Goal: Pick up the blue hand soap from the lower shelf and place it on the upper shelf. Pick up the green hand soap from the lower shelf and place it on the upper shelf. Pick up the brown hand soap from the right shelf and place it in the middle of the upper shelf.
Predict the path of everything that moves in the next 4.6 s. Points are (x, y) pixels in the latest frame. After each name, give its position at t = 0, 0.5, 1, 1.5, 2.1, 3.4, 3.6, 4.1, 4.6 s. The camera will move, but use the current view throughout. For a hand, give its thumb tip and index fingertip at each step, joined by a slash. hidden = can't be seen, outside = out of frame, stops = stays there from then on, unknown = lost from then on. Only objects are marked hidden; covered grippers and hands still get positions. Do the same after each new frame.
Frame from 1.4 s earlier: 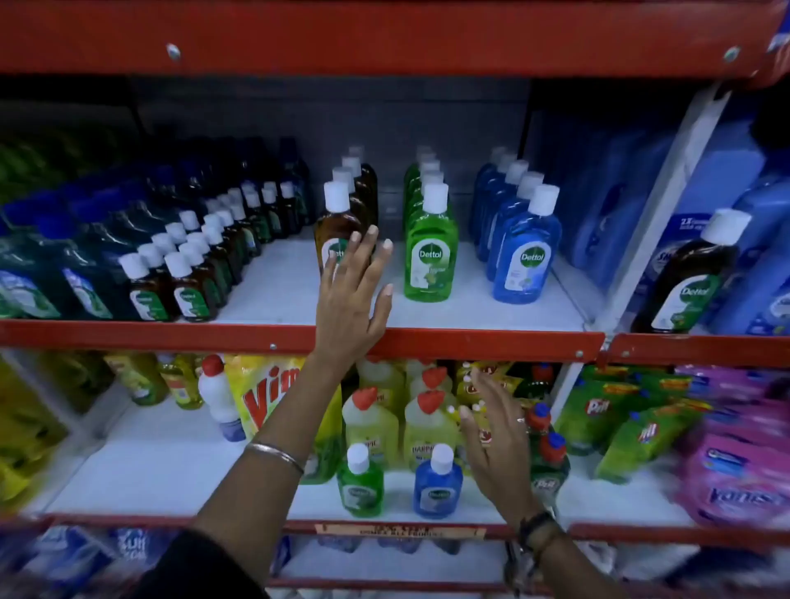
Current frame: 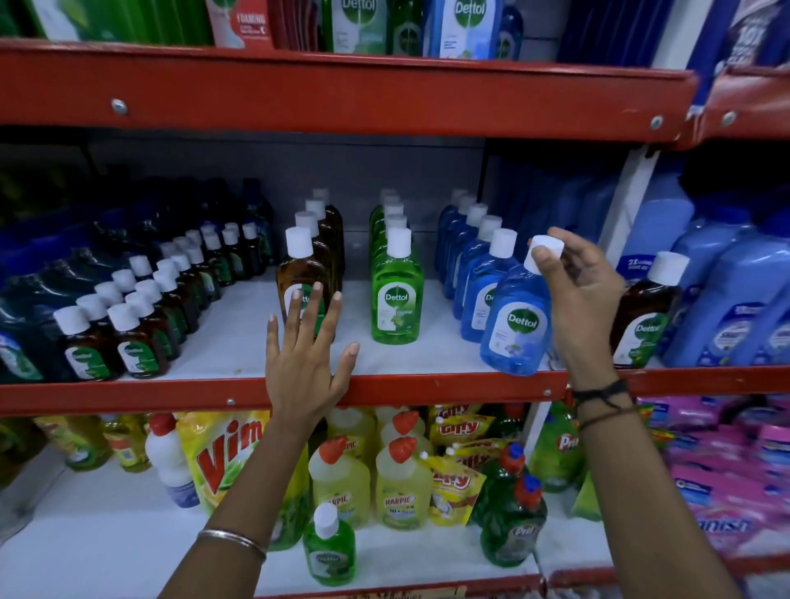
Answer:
blue Dettol bottle: (520, 316) (500, 314) stops
green Dettol bottle: (330, 548) (330, 548) (330, 548) (325, 549) (386, 432) (404, 320) stops
brown Dettol bottle: (642, 320) (642, 320) (642, 320) (642, 320) (642, 320) (642, 320) (642, 320) (650, 317) (571, 340)
left hand: (353, 339)/(334, 291) (352, 338)/(333, 292) (323, 351)/(306, 305) (324, 352)/(305, 307) (323, 350)/(305, 306) (322, 352)/(304, 310) (321, 354)/(302, 310) (323, 353)/(301, 311) (304, 356)/(277, 308)
right hand: (538, 249)/(550, 230) (507, 256)/(516, 240) (464, 380)/(479, 350) (308, 549)/(314, 514) (384, 385)/(393, 355) (570, 276)/(567, 267) (668, 271)/(683, 256) (660, 275)/(676, 254) (576, 256)/(611, 242)

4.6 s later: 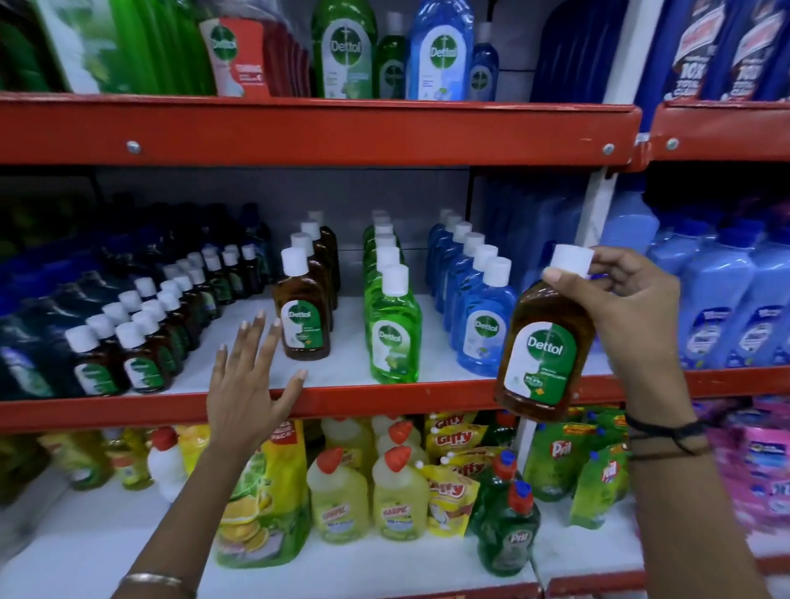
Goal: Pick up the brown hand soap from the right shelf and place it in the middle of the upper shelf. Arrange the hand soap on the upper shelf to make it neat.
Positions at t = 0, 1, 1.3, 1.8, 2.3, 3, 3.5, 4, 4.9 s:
brown Dettol bottle: (546, 345) (294, 334) stops
left hand: (302, 368)/(277, 324) (272, 368)/(255, 326) (261, 359)/(250, 320) (222, 327)/(262, 302) (316, 338)/(345, 303) (336, 325)/(370, 305) unknown
right hand: (545, 268)/(575, 255) (268, 284)/(295, 268) (305, 297)/(318, 284) (341, 328)/(323, 317) (432, 355)/(421, 330) (457, 312)/(415, 310) unknown

